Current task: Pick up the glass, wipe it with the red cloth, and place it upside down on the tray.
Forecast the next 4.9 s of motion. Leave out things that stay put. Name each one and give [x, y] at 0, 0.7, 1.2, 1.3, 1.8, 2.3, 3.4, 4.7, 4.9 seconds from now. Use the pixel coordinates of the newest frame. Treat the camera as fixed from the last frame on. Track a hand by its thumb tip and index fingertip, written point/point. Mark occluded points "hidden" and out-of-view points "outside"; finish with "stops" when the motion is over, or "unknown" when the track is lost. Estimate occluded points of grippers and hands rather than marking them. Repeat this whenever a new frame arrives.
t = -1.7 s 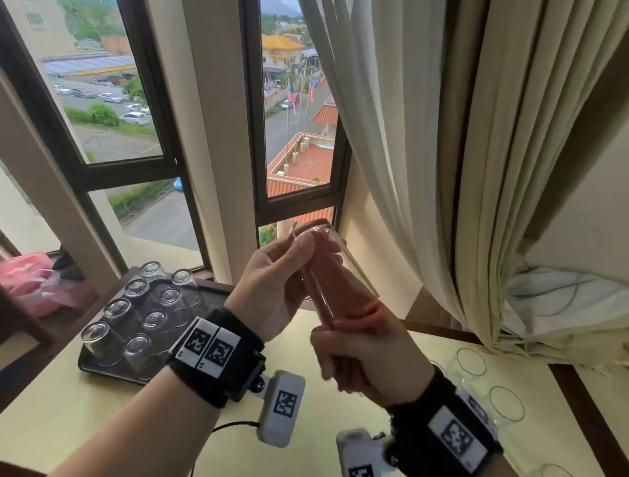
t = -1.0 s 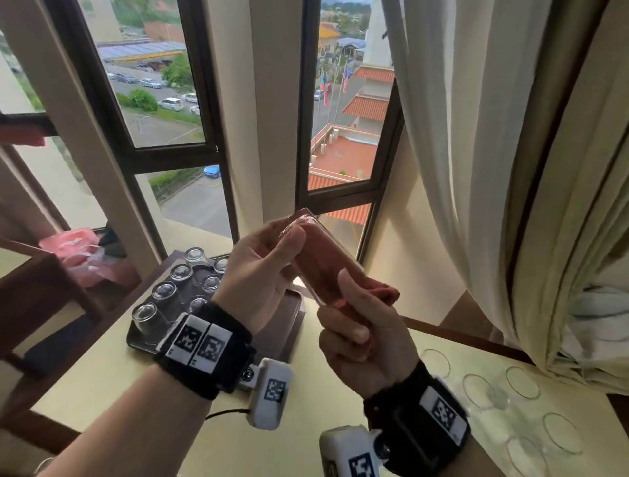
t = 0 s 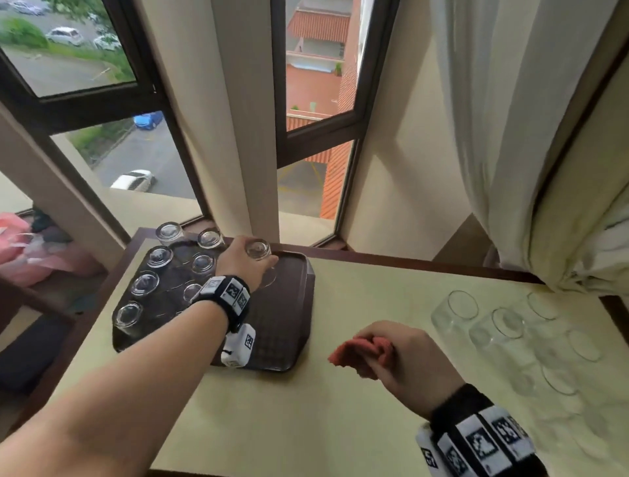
clear drinking glass: [455, 312] [455, 312] [455, 312] [455, 312] [455, 312] [464, 310] outside [534, 237] [555, 226]
red cloth: [364, 354] [397, 370] [462, 379] [485, 384] [581, 412] outside outside outside [609, 281]
left hand: [276, 256]/[257, 243] [270, 253]/[250, 240] [281, 248]/[250, 224] [315, 254]/[298, 232] [476, 329]/[459, 277] [484, 317]/[454, 286] outside/[599, 189] [572, 150]/[525, 184] [592, 124]/[532, 168]
right hand: [358, 353]/[353, 351] [392, 365]/[387, 367] [458, 376]/[453, 375] [479, 381]/[474, 381] [572, 413]/[570, 405] [618, 420]/[628, 422] outside outside [602, 315]/outside

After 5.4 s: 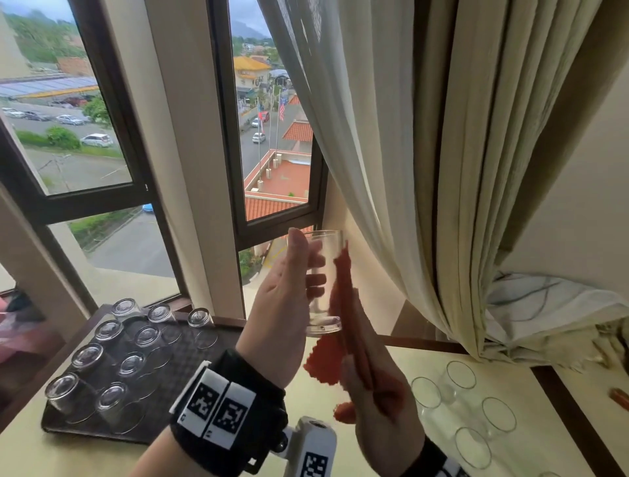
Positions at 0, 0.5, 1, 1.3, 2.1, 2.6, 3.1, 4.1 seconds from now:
clear drinking glass: [322, 282] [318, 286] [340, 285] [359, 296] [323, 287] [336, 290] [339, 286] [359, 296]
red cloth: [344, 329] [342, 337] [361, 321] [390, 298] [353, 337] [366, 316] [368, 309] [400, 290]
left hand: [292, 230]/[331, 248] [315, 235]/[335, 257] [317, 244]/[356, 259] [328, 241]/[364, 256] [301, 230]/[336, 253] [332, 235]/[359, 260] [321, 235]/[362, 252] [331, 246]/[366, 266]
right hand: [345, 350]/[352, 297] [342, 369]/[348, 311] [353, 367]/[353, 309] [380, 303]/[374, 264] [347, 376]/[354, 315] [356, 362]/[360, 300] [361, 359]/[364, 296] [379, 314]/[386, 257]

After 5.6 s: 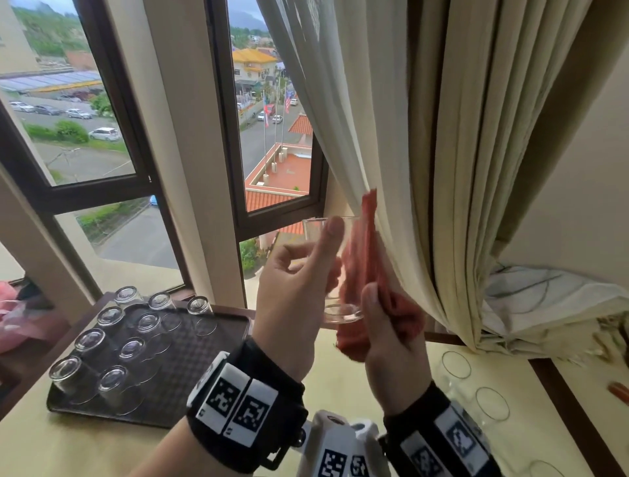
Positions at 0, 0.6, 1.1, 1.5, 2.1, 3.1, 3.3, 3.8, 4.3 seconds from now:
clear drinking glass: [334, 269] [328, 276] [337, 279] [329, 271] [336, 275] [326, 273] [355, 275] [344, 280] [337, 274]
red cloth: [371, 282] [366, 271] [377, 280] [356, 319] [371, 302] [348, 330] [395, 271] [380, 287] [376, 289]
left hand: [339, 227]/[331, 245] [293, 221]/[346, 253] [298, 226]/[350, 260] [348, 227]/[327, 243] [303, 230]/[351, 255] [339, 231]/[328, 247] [339, 231]/[357, 257] [310, 231]/[362, 266] [302, 224]/[358, 261]
right hand: [361, 291]/[357, 252] [347, 288]/[352, 233] [360, 293]/[363, 242] [358, 322]/[353, 275] [365, 299]/[357, 261] [349, 333]/[351, 287] [384, 276]/[376, 238] [369, 275]/[353, 262] [367, 294]/[359, 250]

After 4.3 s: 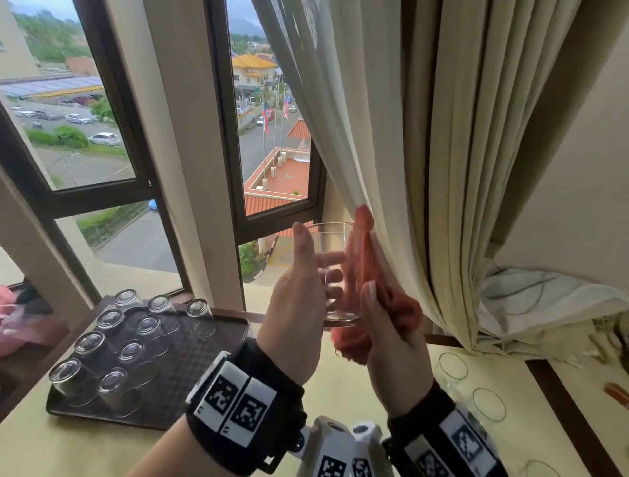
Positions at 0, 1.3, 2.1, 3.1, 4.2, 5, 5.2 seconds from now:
clear drinking glass: [333, 273] [319, 272] [323, 265] [315, 265] [336, 277] [326, 270] [309, 253]
red cloth: [371, 287] [346, 291] [354, 298] [342, 312] [373, 335] [366, 285] [346, 331]
left hand: [299, 225]/[354, 261] [291, 219]/[345, 250] [332, 214]/[334, 251] [280, 222]/[323, 242] [303, 229]/[352, 267] [288, 217]/[342, 249] [329, 211]/[309, 233]
right hand: [362, 292]/[354, 250] [342, 324]/[340, 270] [358, 292]/[348, 259] [342, 317]/[340, 267] [369, 331]/[364, 286] [348, 291]/[351, 248] [341, 335]/[339, 285]

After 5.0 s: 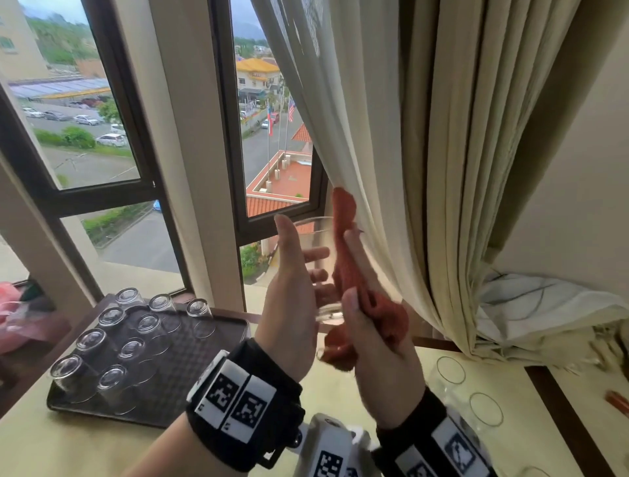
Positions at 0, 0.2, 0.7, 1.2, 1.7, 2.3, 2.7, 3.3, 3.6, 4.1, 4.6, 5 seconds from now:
clear drinking glass: [319, 270] [303, 254] [303, 257] [299, 247] [311, 252] [366, 287] [355, 306] [353, 297] [350, 302] [349, 289] [322, 281] [346, 271]
red cloth: [356, 285] [337, 330] [332, 303] [329, 295] [354, 288] [382, 352] [391, 330] [385, 331] [391, 296] [385, 300] [375, 303] [353, 294]
left hand: [282, 218]/[337, 250] [321, 212]/[305, 235] [272, 223]/[325, 245] [268, 217]/[320, 238] [300, 207]/[327, 236] [403, 320]/[371, 265] [384, 330]/[348, 274] [374, 308]/[331, 270] [377, 315]/[332, 278] [372, 302]/[341, 301] [325, 259]/[345, 283] [351, 277]/[366, 291]
right hand: [338, 291]/[342, 249] [332, 334]/[331, 285] [323, 329]/[324, 278] [320, 325]/[318, 273] [348, 304]/[349, 258] [408, 303]/[378, 283] [404, 279]/[367, 286] [405, 293]/[372, 284] [398, 272]/[370, 270] [381, 282]/[383, 257] [371, 317]/[363, 281] [336, 335]/[325, 295]

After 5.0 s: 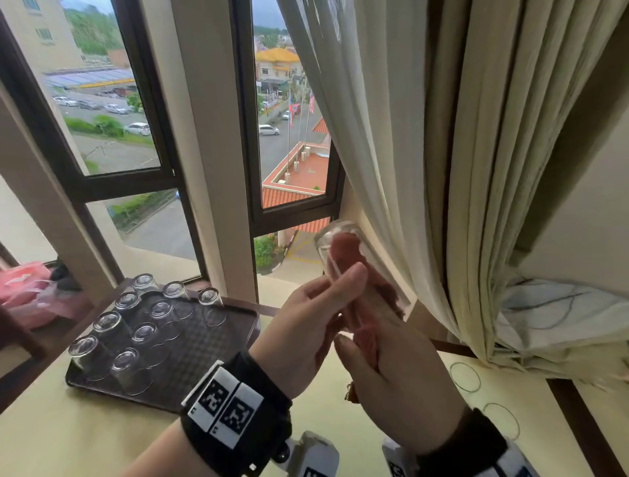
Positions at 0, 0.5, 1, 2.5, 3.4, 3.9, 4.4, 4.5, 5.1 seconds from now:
clear drinking glass: [356, 270] [340, 263] [325, 254] [348, 303] [296, 290] [200, 341] [201, 329] [201, 330] [199, 325]
red cloth: [362, 295] [357, 296] [357, 304] [360, 325] [368, 333] [308, 359] [271, 379] [270, 379] [278, 396]
left hand: [361, 278]/[377, 292] [342, 268]/[359, 282] [329, 251]/[340, 261] [336, 288]/[341, 266] [290, 283]/[281, 268] [220, 337]/[197, 315] [214, 329]/[197, 312] stops
right hand: [342, 338]/[332, 295] [348, 349]/[330, 323] [325, 357]/[307, 322] [329, 370]/[316, 319] [345, 345]/[337, 329] [303, 349]/[290, 346] [271, 364]/[258, 373] [274, 366]/[258, 373] [283, 385]/[268, 386]

